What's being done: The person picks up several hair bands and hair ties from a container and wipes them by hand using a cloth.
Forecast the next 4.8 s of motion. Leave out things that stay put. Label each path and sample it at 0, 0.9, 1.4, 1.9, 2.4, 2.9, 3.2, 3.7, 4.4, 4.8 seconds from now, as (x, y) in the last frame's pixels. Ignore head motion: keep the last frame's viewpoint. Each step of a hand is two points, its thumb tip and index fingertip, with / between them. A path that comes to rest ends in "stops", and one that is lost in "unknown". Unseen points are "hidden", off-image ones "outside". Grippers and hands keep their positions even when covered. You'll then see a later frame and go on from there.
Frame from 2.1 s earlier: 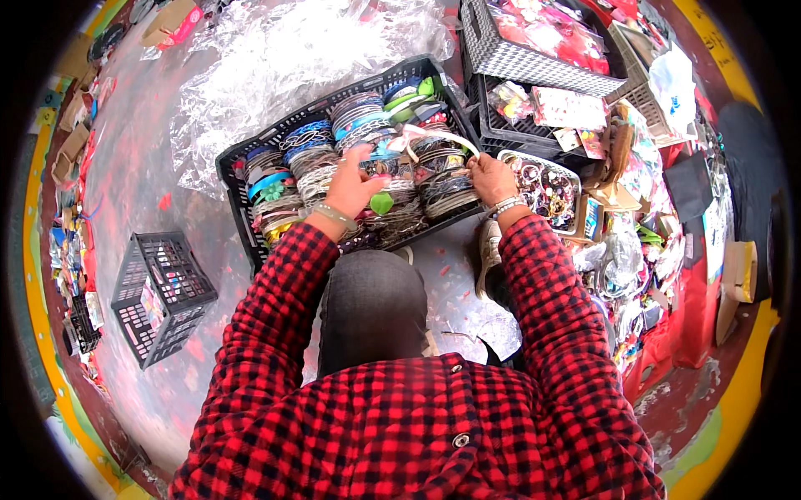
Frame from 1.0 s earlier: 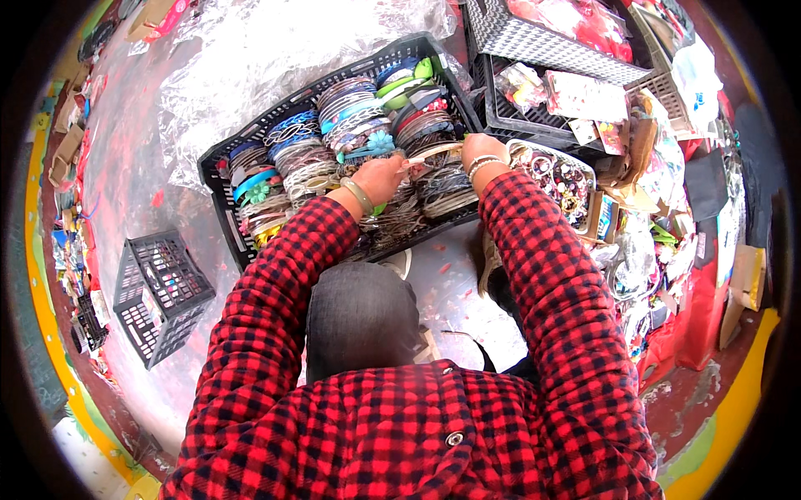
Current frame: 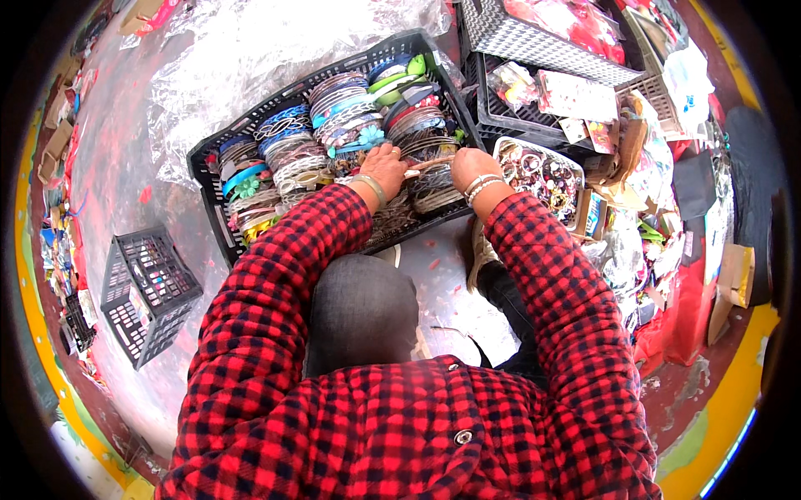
grey-brown wiping cloth: hidden hidden hidden hidden hidden hidden hidden (569, 353) (569, 353) (563, 335)
left hand: (405, 174)/(405, 167) (410, 181)/(410, 177) (398, 194)/(404, 185) (373, 182)/(379, 159) (380, 190)/(375, 154) (314, 242)/(320, 218) (446, 406)/(460, 383) (513, 420)/(522, 412) (547, 414)/(557, 411) (532, 382)/(538, 374)
right hand: (460, 163)/(460, 164) (449, 172)/(450, 169) (437, 181)/(442, 162) (466, 192)/(444, 162) (561, 314)/(555, 293) (584, 371)/(587, 346) (579, 377)/(588, 347) (615, 373)/(616, 359) (562, 386)/(565, 381) (548, 333)/(560, 331)

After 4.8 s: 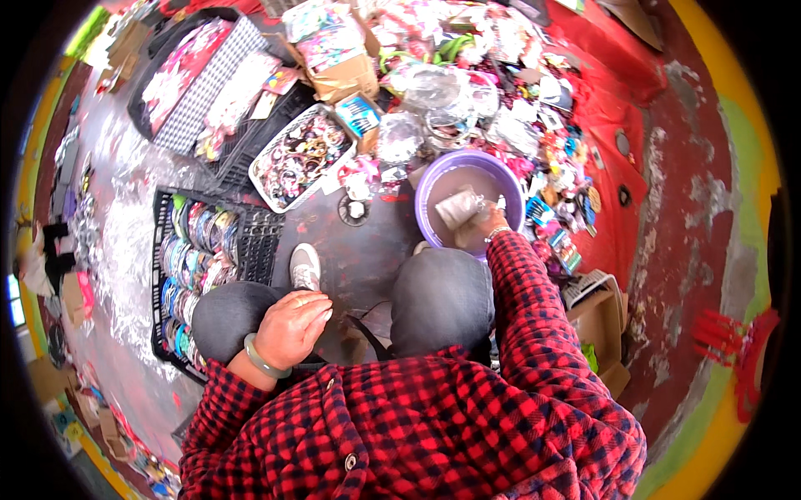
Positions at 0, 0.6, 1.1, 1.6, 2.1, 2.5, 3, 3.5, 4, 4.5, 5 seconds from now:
grey-brown wiping cloth: (463, 212) (460, 217) (495, 223) (490, 222) (490, 221) (490, 222) (486, 221) (482, 212) (498, 210) (500, 203) (496, 212)
left hand: (327, 316)/(328, 305) (344, 325)/(346, 312) (351, 322)/(355, 312) (345, 323)/(350, 314) (345, 322)/(348, 313) (345, 323)/(347, 315) (345, 321)/(346, 314) (343, 321)/(345, 313) (341, 324)/(342, 317) stops
right hand: (472, 221)/(488, 205) (478, 211)/(477, 209) (512, 201)/(509, 200) (503, 204)/(499, 204) (498, 203)/(493, 200) (491, 201)/(494, 196) (494, 186)/(489, 192) (492, 177)/(484, 184) (506, 190)/(506, 185) (510, 177)/(503, 177) (504, 178)/(497, 168)

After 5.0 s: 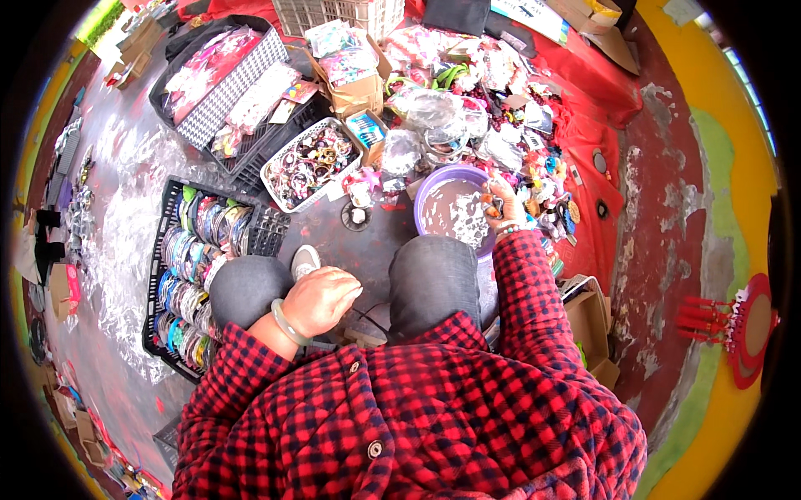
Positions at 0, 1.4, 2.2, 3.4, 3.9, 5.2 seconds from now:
grey-brown wiping cloth: (491, 200) (473, 180) hidden (426, 132) (377, 183) (354, 194)
bunch of dark grey headbands: hidden hidden hidden (406, 145) (373, 213) (262, 169)
clear plastic bag of headbands: hidden hidden hidden (375, 155) (340, 227) (293, 268)
left hand: (356, 295)/(357, 288) (345, 289)/(346, 280) (340, 277)/(341, 270) (339, 286)/(333, 288) (320, 287)/(317, 287) (270, 194)/(280, 188)
right hand: (495, 182)/(489, 175) (467, 180)/(464, 176) (433, 161)/(436, 162) (417, 139)/(408, 126) (367, 190)/(374, 190) (350, 176)/(347, 184)

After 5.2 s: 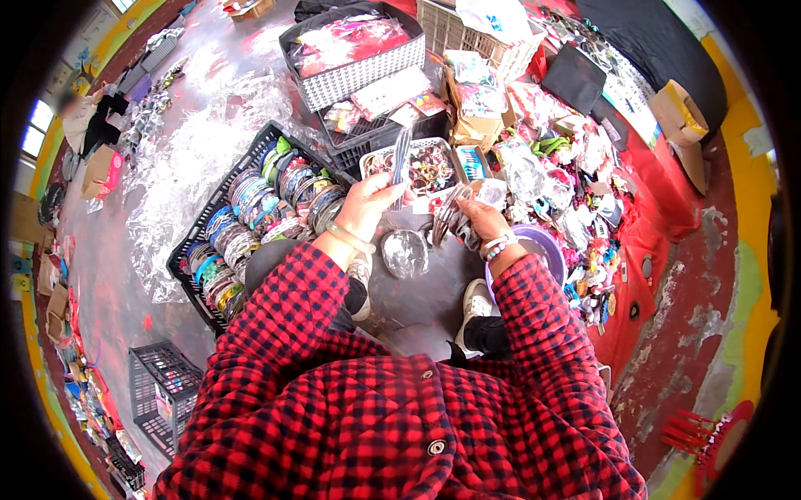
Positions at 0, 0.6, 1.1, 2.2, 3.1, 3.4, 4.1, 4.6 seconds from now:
grey-brown wiping cloth: (456, 217) (445, 222) (438, 219) (438, 190) (467, 176) (472, 182) (459, 177) (474, 178)
bunch of dark grey headbands: (402, 160) (398, 166) (420, 182) (416, 156) (452, 184) (450, 187) (438, 176) (449, 184)
left hand: (401, 185)/(410, 184) (398, 201)/(406, 197) (434, 217)/(429, 193) (419, 196)/(426, 187) (436, 231)/(439, 223) (437, 234)/(444, 224) (425, 220)/(427, 211) (436, 234)/(443, 223)
right hand: (460, 200)/(452, 206) (458, 202)/(453, 199) (442, 199)/(433, 193) (446, 179)/(443, 160) (500, 147)/(481, 143) (507, 143)/(486, 143) (475, 156)/(456, 148) (501, 146)/(481, 150)

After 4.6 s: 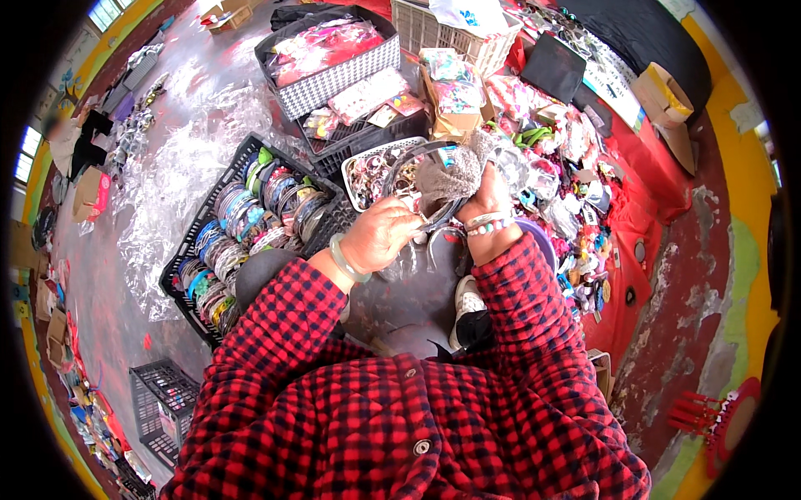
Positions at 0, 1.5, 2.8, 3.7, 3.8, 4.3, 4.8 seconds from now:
grey-brown wiping cloth: (451, 175) (431, 182) (377, 210) (380, 219) (376, 218) (372, 240) (411, 213)
bunch of dark grey headbands: (425, 184) (428, 188) (359, 166) (379, 163) (371, 166) (375, 162) (353, 162)
left hand: (416, 234)/(422, 223) (418, 230)/(413, 219) (355, 159)/(385, 172) (341, 152)/(375, 162) (352, 160)/(379, 172) (335, 161)/(337, 186) (305, 163)/(303, 190)
right hand: (476, 141)/(456, 147) (462, 152)/(436, 147) (379, 212)/(382, 211) (389, 227)/(385, 214) (385, 229)/(382, 215) (381, 241)/(392, 231) (427, 217)/(428, 211)

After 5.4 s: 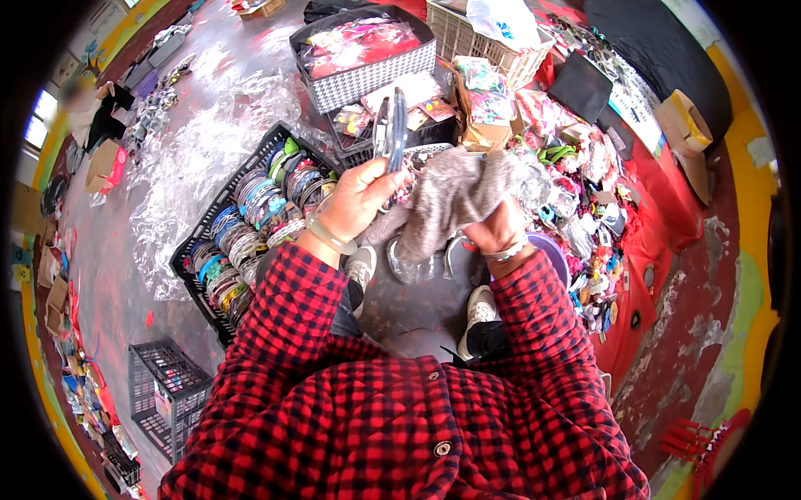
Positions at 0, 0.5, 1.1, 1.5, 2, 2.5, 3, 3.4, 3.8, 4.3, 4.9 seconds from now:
grey-brown wiping cloth: (448, 194) (459, 190) (474, 193) (503, 163) (483, 191) (484, 196) (497, 171) (470, 193) (472, 199) (485, 191) (466, 180)
bunch of dark grey headbands: (392, 129) (441, 161) (457, 186) (450, 162) (469, 198) (459, 193) (437, 152) (449, 180) (451, 194) (454, 196) (446, 188)
left hand: (399, 176)/(407, 179) (440, 231)/(439, 225) (442, 240)/(442, 233) (434, 226)/(435, 224) (441, 257)/(445, 246) (440, 246)/(442, 235) (431, 211)/(423, 211) (439, 235)/(438, 229) (441, 240)/(440, 231) (437, 241)/(436, 233) (443, 228)/(427, 226)
right hand: (492, 165)/(459, 162) (480, 174)/(453, 169) (507, 153)/(493, 148) (555, 155)/(535, 130) (507, 183)/(504, 159) (508, 159)/(493, 154) (538, 157)/(521, 150) (503, 177)/(480, 160) (504, 160)/(492, 156) (519, 157)/(502, 155) (475, 168)/(461, 160)

